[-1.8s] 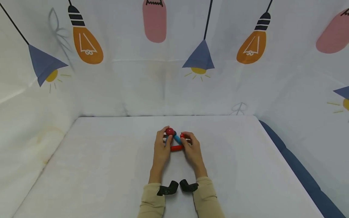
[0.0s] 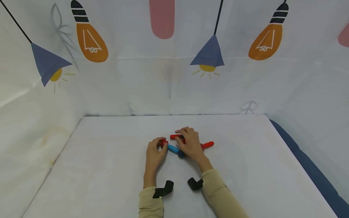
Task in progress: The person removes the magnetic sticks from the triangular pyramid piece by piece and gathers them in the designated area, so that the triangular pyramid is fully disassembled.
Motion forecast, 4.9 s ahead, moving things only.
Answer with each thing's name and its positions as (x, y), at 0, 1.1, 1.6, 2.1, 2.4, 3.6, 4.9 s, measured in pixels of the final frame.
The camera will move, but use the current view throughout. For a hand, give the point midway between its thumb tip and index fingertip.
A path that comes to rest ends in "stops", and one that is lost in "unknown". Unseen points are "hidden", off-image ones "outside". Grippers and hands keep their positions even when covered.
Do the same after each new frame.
red magnetic ball: (163, 143) (173, 126) (167, 129) stops
dark blue magnetic ball: (181, 154) (183, 154) (182, 152) (182, 155) (184, 158) (183, 165) (185, 167)
dark blue magnetic ball: hidden (186, 136) (186, 135) (185, 137) (187, 140) (182, 145) (179, 147)
light blue magnetic stick: (173, 149) (175, 154) (174, 151) (167, 148) (157, 143) stops
red magnetic stick: (176, 137) (178, 138) (178, 136) (176, 139) (178, 142) (174, 147) (156, 147)
red magnetic stick: hidden (185, 142) (185, 140) (184, 142) (186, 145) (183, 154) (181, 157)
red magnetic stick: hidden (190, 152) (188, 151) (188, 152) (191, 155) (190, 161) (191, 160)
left hand: (166, 142) (169, 126) (175, 150) (170, 149) (158, 144) (176, 149) (174, 144)
right hand: (175, 138) (181, 156) (180, 154) (180, 157) (183, 159) (182, 146) (186, 150)

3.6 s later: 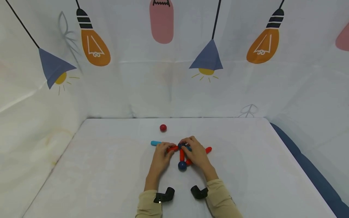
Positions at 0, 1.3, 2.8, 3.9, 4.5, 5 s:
dark blue magnetic ball: (182, 166) (184, 168) hidden (187, 153) stops
dark blue magnetic ball: (181, 146) (178, 148) (173, 127) (173, 131) stops
light blue magnetic stick: (188, 147) (186, 150) (197, 144) (197, 142) stops
red magnetic stick: (173, 148) (156, 147) stops
red magnetic stick: (182, 156) (181, 158) (183, 154) (178, 154) (159, 154) (156, 151)
red magnetic stick: (189, 162) (190, 161) hidden hidden hidden (196, 150)
red magnetic stick: (208, 150) (205, 144) (212, 143) (213, 146) (214, 146) (217, 145)
left hand: (175, 150) (173, 145) (176, 127) (181, 155) (161, 155) (157, 152)
right hand: (182, 147) (185, 151) (184, 155) (184, 156) (183, 155) (196, 151)

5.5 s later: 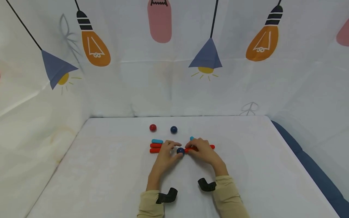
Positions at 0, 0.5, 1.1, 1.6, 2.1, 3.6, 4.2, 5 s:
dark blue magnetic ball: (181, 151) (173, 147) (165, 127) stops
red magnetic ball: hidden hidden (199, 150) (195, 149) (194, 149) stops
light blue magnetic stick: (193, 139) (192, 139) (192, 142) (190, 141) (188, 141) (185, 142) stops
red magnetic stick: (189, 150) (190, 153) (190, 154) (186, 152) (184, 151) (176, 147) (155, 154) (154, 152)
left hand: (181, 151) (177, 148) (167, 128) (168, 125) (186, 152) (178, 148) (155, 154) (153, 150)
right hand: (188, 152) (188, 153) (195, 154) (191, 153) (190, 152) stops

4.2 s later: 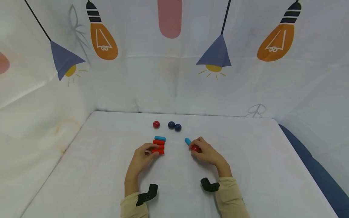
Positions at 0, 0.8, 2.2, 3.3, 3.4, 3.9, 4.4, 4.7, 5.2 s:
red magnetic ball: (195, 148) (194, 148) (194, 149) (192, 151) (192, 150) (187, 152) (189, 134) (190, 127) (185, 127)
light blue magnetic stick: (188, 142) (188, 142) (176, 155) (156, 153) stops
red magnetic stick: hidden hidden (200, 149) (200, 152) (200, 151) (195, 153) stops
left hand: (158, 151) (156, 147) (179, 157) (156, 154) (158, 152) (191, 153) (193, 135) (192, 128) (188, 129)
right hand: (192, 152) (192, 152) (191, 151) (199, 155) (199, 156) (194, 157) (194, 159) (193, 157) (195, 153)

